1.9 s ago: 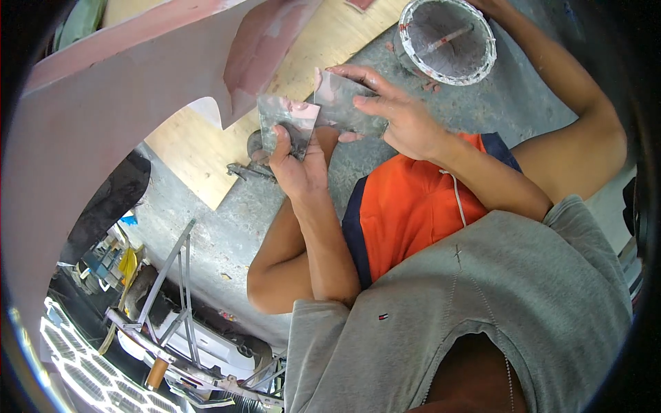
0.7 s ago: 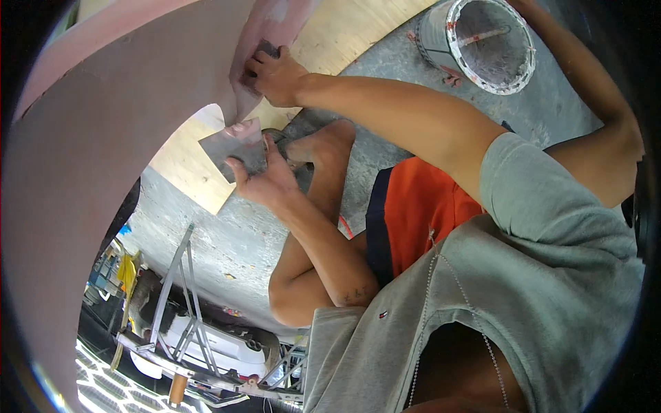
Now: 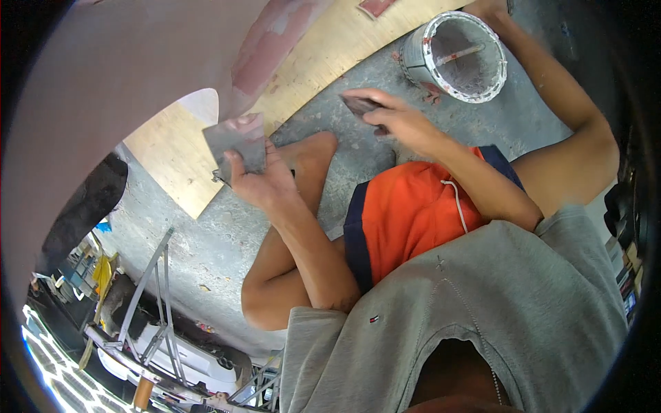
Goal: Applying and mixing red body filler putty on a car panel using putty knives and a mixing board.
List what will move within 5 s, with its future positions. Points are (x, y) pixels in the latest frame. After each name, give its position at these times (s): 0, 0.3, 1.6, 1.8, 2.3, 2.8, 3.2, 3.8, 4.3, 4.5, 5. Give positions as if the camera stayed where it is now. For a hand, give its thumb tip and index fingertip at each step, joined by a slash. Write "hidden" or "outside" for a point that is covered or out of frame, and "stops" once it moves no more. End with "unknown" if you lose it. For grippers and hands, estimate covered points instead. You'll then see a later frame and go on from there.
metal putty scraper with pink filler: (236, 145) (297, 134) (292, 144) (273, 149) (321, 135) (275, 145) (319, 139) (331, 136) (310, 127) (318, 115) (294, 131)
wide metal putty scraper: (364, 109) (398, 94) (376, 149) (394, 111) (399, 95) (397, 107) (402, 109) (370, 141) (385, 126) (369, 124) (393, 107)
left hand: (228, 149)/(228, 136) (285, 137)/(281, 122) (276, 145)/(270, 131) (259, 150)/(255, 142) (308, 135)/(304, 122) (261, 144)/(254, 136) (306, 133)/(296, 125) (328, 132)/(318, 123) (294, 128)/(295, 119) (313, 123)/(316, 111) (278, 138)/(266, 126)
right hand: (366, 120)/(345, 95) (415, 87)/(389, 55) (384, 149)/(357, 119) (400, 113)/(384, 71) (407, 125)/(427, 62) (407, 116)/(388, 68) (407, 112)/(396, 90) (378, 141)/(366, 136) (405, 139)/(390, 135) (395, 148)/(357, 160) (394, 125)/(360, 111)

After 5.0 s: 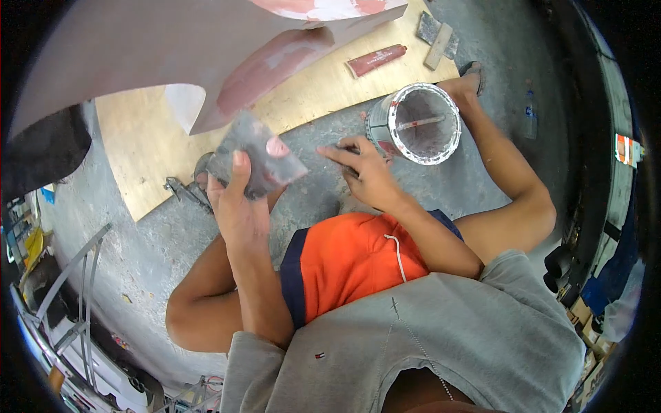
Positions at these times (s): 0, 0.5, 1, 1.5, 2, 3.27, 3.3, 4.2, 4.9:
metal putty scraper with pink filler: (256, 155) (285, 159) (242, 146) (219, 134) (239, 129) (226, 133) (227, 133) (237, 137) (231, 129)
wide metal putty scraper: (346, 157) (325, 161) (320, 200) (313, 120) (283, 64) (312, 119) (310, 118) (274, 134) (301, 52)
left hand: (242, 155)/(233, 143) (282, 150)/(282, 150) (230, 138)/(227, 136) (219, 134)/(209, 127) (239, 132)/(232, 127) (216, 133)/(207, 128) (214, 133)/(211, 129) (228, 138)/(222, 138) (228, 129)/(192, 116)
right hand: (343, 174)/(317, 154) (326, 177)/(307, 153) (325, 208)/(299, 192) (318, 126)/(297, 104) (269, 80)/(265, 65) (306, 136)/(292, 114) (307, 137)/(290, 111) (293, 164)/(259, 145) (283, 80)/(277, 64)

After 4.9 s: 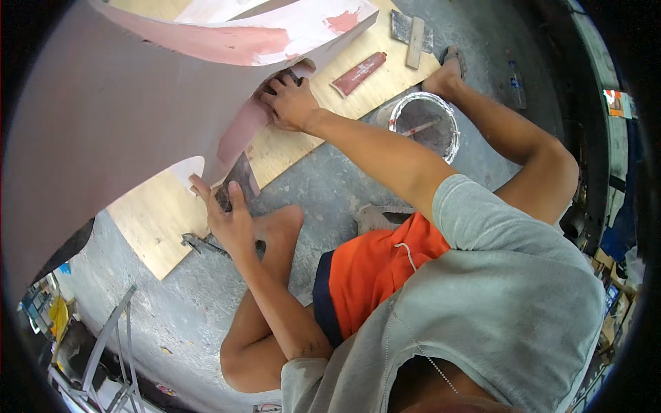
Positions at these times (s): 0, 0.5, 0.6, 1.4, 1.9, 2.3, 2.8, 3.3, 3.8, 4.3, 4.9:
metal putty scraper with pink filler: (238, 181) (243, 182) (239, 184) (260, 179) (263, 189) (213, 188) (238, 177) (249, 176) (254, 182) (252, 198) (246, 194)
wide metal putty scraper: (284, 81) (278, 81) (283, 83) (306, 199) (300, 166) (285, 129) (267, 100) (297, 131) (296, 207) (307, 198) (289, 179)
left hand: (235, 182)/(194, 175) (239, 180)/(196, 175) (240, 181)/(199, 173) (264, 188)/(261, 174) (260, 195)/(240, 185) (211, 191)/(195, 185) (237, 181)/(222, 171) (252, 178)/(237, 169) (254, 191)/(253, 177) (242, 204)/(238, 192) (238, 198)/(232, 196)
right hand: (274, 114)/(263, 98) (270, 108)/(261, 93) (275, 110)/(266, 96) (342, 222)/(300, 227) (329, 195)/(290, 183) (286, 150)/(268, 130) (255, 118)/(249, 100) (292, 151)/(287, 140) (327, 230)/(286, 233) (333, 221)/(296, 185) (305, 208)/(279, 195)

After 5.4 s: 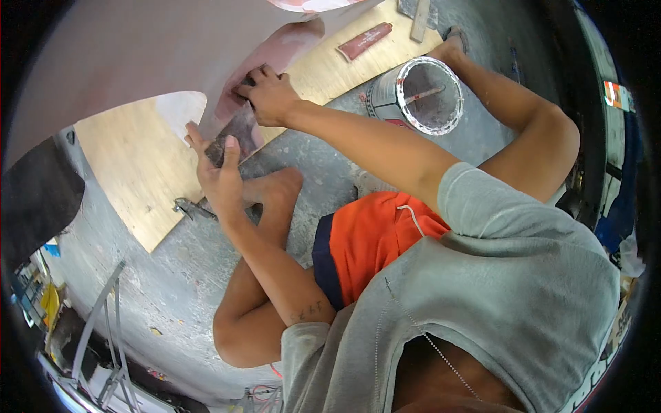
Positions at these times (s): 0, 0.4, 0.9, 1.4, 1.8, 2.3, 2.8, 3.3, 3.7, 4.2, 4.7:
metal putty scraper with pink filler: (236, 136) (239, 139) (242, 136) (213, 141) (221, 153) (246, 159) (237, 176) (249, 161) (215, 173) (252, 162) (263, 146)
wide metal putty scraper: (248, 85) (251, 75) (253, 72) (315, 134) (312, 159) (330, 164) (325, 129) (348, 126) (352, 125) (331, 162) (354, 115)
left hand: (229, 138)/(209, 127) (236, 140)/(227, 136) (239, 139)/(208, 130) (206, 143)/(196, 138) (220, 161)/(224, 140) (247, 167)/(246, 139) (231, 175)/(229, 157) (242, 159)/(238, 144) (207, 175)/(207, 162) (238, 160)/(235, 150) (257, 143)/(248, 133)
right hand: (252, 108)/(237, 91) (243, 102)/(232, 86) (246, 104)/(235, 89) (313, 150)/(298, 124) (324, 194)/(296, 177) (344, 200)/(310, 170) (333, 137)/(308, 116) (372, 116)/(327, 97) (378, 105)/(336, 89) (332, 150)/(299, 138) (354, 128)/(336, 99)

